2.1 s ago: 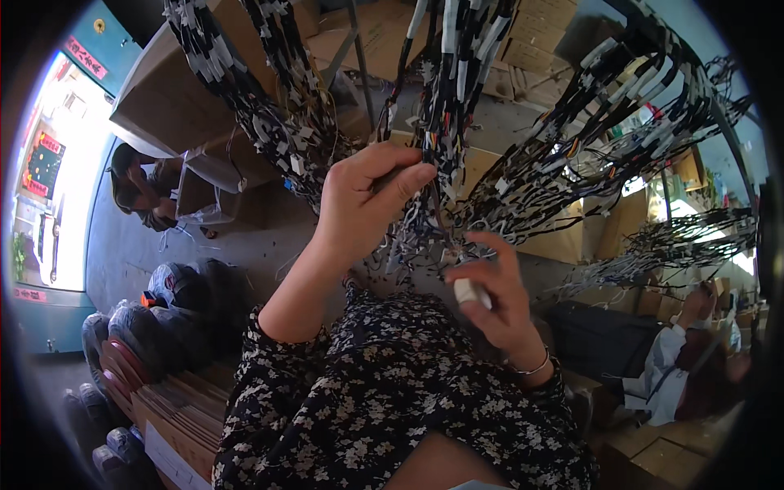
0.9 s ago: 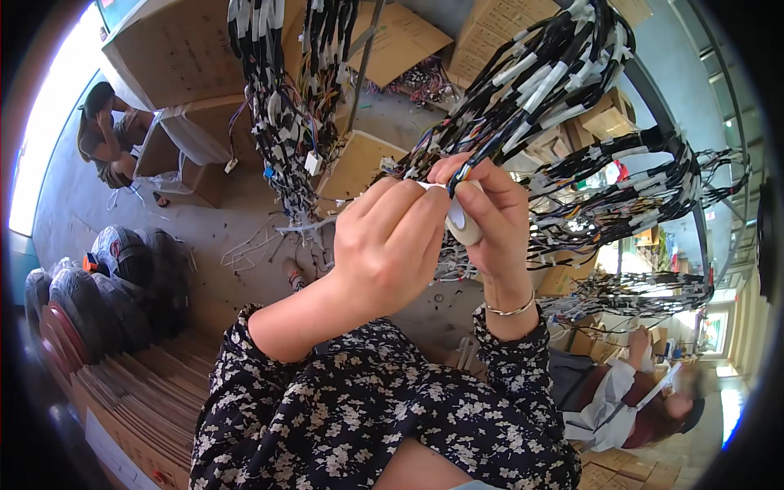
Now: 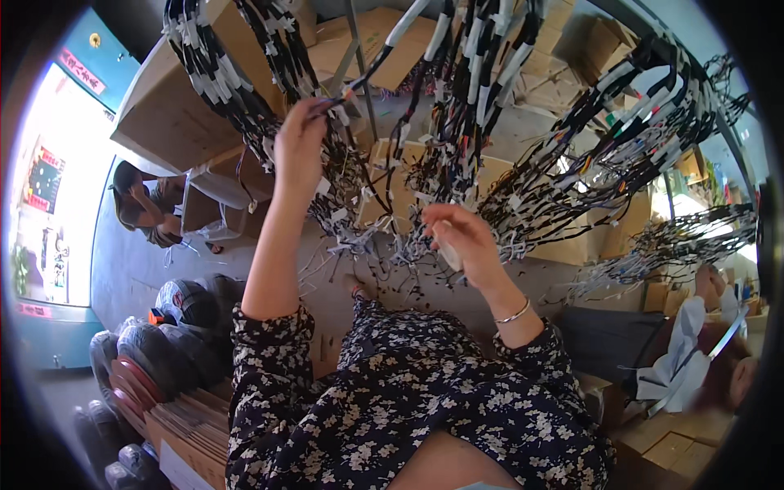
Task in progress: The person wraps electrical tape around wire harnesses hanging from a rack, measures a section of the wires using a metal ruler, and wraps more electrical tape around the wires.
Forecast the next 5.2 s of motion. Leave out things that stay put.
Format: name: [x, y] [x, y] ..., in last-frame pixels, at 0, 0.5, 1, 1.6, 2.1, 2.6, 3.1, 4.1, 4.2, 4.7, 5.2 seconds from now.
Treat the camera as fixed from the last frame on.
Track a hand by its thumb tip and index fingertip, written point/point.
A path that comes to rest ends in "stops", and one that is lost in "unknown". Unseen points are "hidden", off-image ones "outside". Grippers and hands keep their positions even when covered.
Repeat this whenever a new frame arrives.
white tape roll: [448, 251] [431, 318] [432, 317] [439, 314] [434, 315] [433, 259] [441, 277] [440, 309] [439, 310] [419, 307] [512, 264]
black wire harness with white tape bands: [349, 93] [398, 100] [339, 136] [176, 77] [314, 94] [323, 108] [342, 89] stops
black wire harness with colored wires: hidden hidden hidden hidden hidden hidden hidden hidden hidden [440, 94] [478, 188]
left hand: [318, 123]/[323, 112] [407, 141]/[401, 111] [318, 192]/[344, 187] [181, 89]/[164, 53] [313, 121]/[270, 93] [326, 142]/[253, 114] [508, 334]/[512, 290] [443, 233]/[449, 221] [432, 216]/[436, 203] [450, 125]/[433, 118] [475, 175]/[499, 199]
right hand: [437, 226]/[429, 212] [428, 295]/[416, 297] [427, 296]/[416, 299] [434, 293]/[424, 294] [442, 295]/[420, 296] [425, 276]/[442, 227] [442, 289]/[444, 257] [442, 313]/[450, 302] [441, 313]/[450, 301] [417, 318]/[432, 292] [505, 262]/[504, 246]

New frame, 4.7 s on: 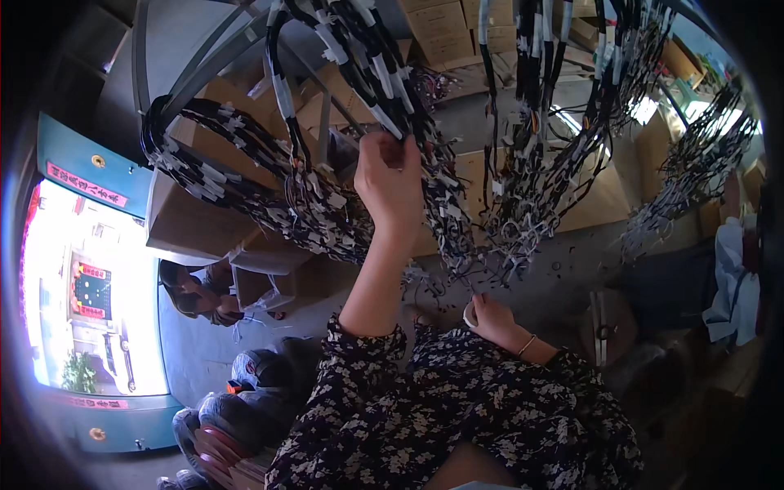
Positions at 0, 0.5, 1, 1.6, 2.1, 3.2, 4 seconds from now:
white tape roll: [470, 315] [537, 247] [553, 279] [560, 424] [523, 419] outside outside
black wire harness with colored wires: [390, 120] [436, 195] [503, 233] [551, 310] [554, 299] [477, 188] [455, 190]
metal ruler: hidden hidden hidden hidden hidden outside [641, 480]
left hand: [410, 143]/[393, 144] [424, 186]/[465, 196] [516, 243]/[527, 241] [545, 297]/[574, 309] [542, 292]/[572, 291] [482, 187]/[490, 176] [474, 203]/[477, 185]
right hand: [471, 326]/[477, 297] [525, 247]/[521, 231] [549, 259]/[532, 238] [603, 380]/[577, 332] [557, 422]/[517, 392] [542, 480]/outside outside

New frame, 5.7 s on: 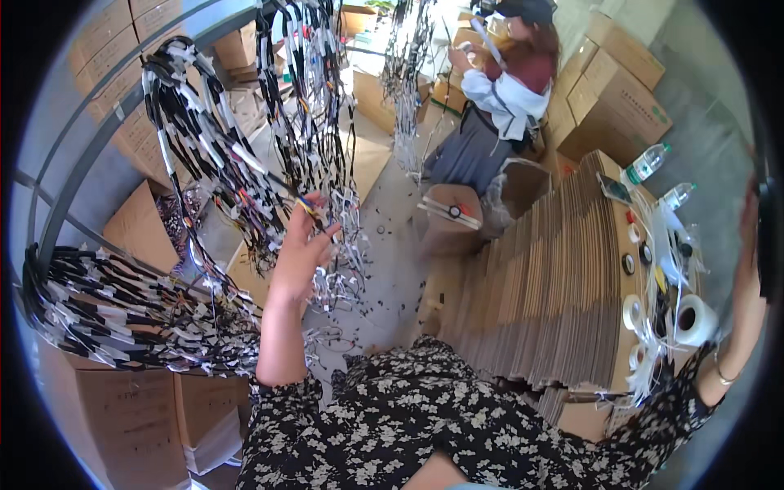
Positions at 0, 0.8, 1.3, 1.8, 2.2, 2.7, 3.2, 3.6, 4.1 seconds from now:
black wire harness with colored wires: [304, 205] [313, 221] [314, 229] [376, 155] [346, 196] [302, 239] [285, 255] stops
metal ruler: hidden [373, 253] [482, 201] [535, 181] [485, 202] [400, 260] [381, 277] [372, 286] [370, 294]
left hand: [329, 237]/[317, 197] [364, 265]/[328, 210] [344, 250]/[331, 220] [327, 264]/[318, 247] [313, 292]/[298, 271] [318, 259]/[318, 233] [323, 275]/[304, 247] [326, 285]/[301, 245] [328, 288]/[299, 242]
right hand: [739, 195]/[740, 151] [385, 303]/[377, 279] [438, 290]/[437, 290] [524, 223]/[510, 233] [484, 245]/[469, 247] [428, 314]/[425, 328] [424, 336]/[423, 354] [424, 345]/[428, 365] [426, 348]/[434, 370]

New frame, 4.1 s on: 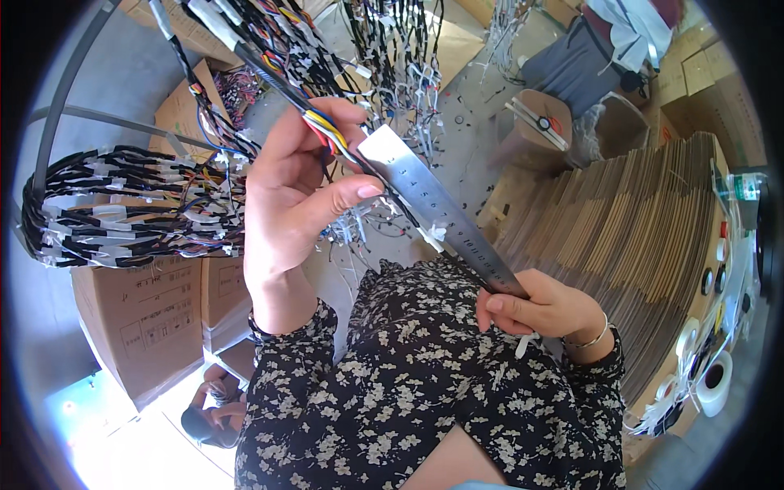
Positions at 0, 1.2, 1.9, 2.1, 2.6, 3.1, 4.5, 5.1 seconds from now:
black wire harness with colored wires: [323, 129] [352, 140] [356, 132] [362, 128] [344, 134] [308, 162] [235, 152] [297, 165]
metal ruler: [443, 214] [453, 217] [468, 209] [469, 207] [545, 59] [317, 47] [709, 226] hidden
black electrical tape roll: [707, 282] hidden hidden hidden hidden hidden [695, 267] [539, 177]
left hand: [380, 190]/[350, 112] [349, 190]/[332, 158] [350, 197]/[327, 167] [356, 188]/[338, 158] [348, 182]/[345, 160] [335, 207]/[340, 179] [256, 178]/[256, 165] [307, 192]/[313, 180]
right hand: [489, 300]/[486, 327] [486, 301]/[500, 300] [504, 301]/[523, 295] [500, 305]/[521, 296] [486, 190]/[476, 165] [294, 189]/[297, 173] [699, 268]/[704, 273] [569, 210]/[552, 170]

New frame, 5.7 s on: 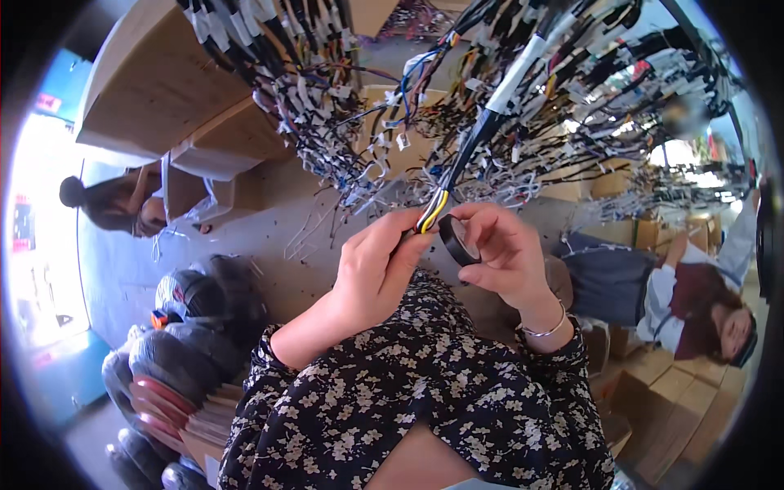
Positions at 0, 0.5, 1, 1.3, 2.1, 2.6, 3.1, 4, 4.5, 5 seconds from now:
black wire harness with colored wires: [434, 208] [456, 215] [489, 200] [490, 195] [468, 224] [467, 228] [463, 221] [465, 218] [470, 219] [480, 206]
black electrical tape roll: [458, 240] [483, 250] [507, 226] [508, 219] [494, 247] [492, 244] [504, 266] [480, 235] [494, 257] [487, 262]
left hand: [422, 233]/[424, 220] [450, 249]/[443, 222] [477, 239]/[465, 215] [478, 238]/[465, 219] [459, 255]/[454, 230] [459, 254]/[453, 231] [455, 252]/[447, 231] [453, 255]/[441, 238] [453, 253]/[445, 235] [461, 236]/[456, 207]
right hand: [464, 278]/[469, 239] [483, 289]/[475, 207] [509, 261]/[497, 193] [509, 256]/[493, 187] [495, 286]/[478, 217] [492, 279]/[476, 213] [504, 299]/[482, 235] [488, 267]/[444, 214] [509, 302]/[454, 222] [483, 301]/[474, 209]

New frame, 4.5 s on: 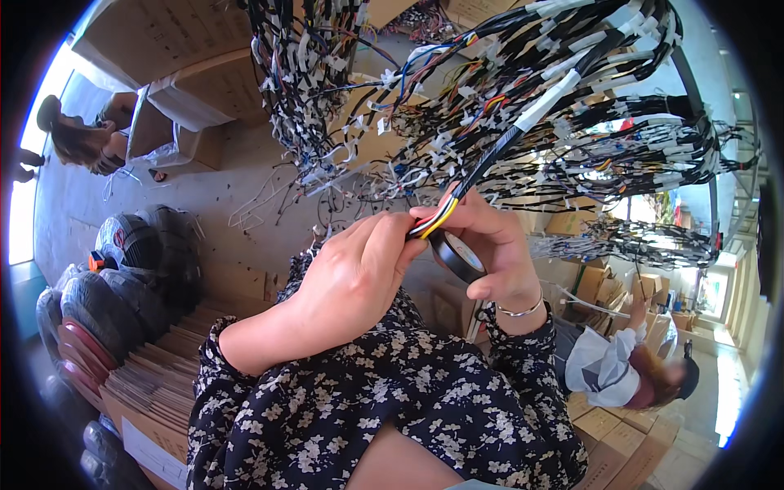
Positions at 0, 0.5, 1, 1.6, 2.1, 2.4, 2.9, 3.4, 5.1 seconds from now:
black wire harness with colored wires: [439, 214] [450, 205] [454, 192] [440, 216] [431, 211] [428, 205] [428, 201] [429, 199] [445, 192]
black electrical tape roll: [458, 256] [448, 261] [388, 189] [412, 216] [415, 195] [450, 215] [455, 249] [406, 180] [410, 236]
left hand: [413, 246]/[410, 225] [422, 231]/[426, 201] [415, 236]/[415, 220] [407, 223]/[422, 257] [412, 245]/[416, 259] [405, 248]/[399, 245] [403, 230]/[402, 211] [399, 217]/[415, 237] [414, 242]/[422, 220]
right hand: [466, 304]/[423, 212] [438, 300]/[444, 205] [461, 257]/[436, 215] [448, 239]/[395, 198] [421, 233]/[413, 218] [419, 225]/[418, 211] [427, 253]/[432, 228] [484, 217]/[465, 170] [440, 252]/[443, 218]

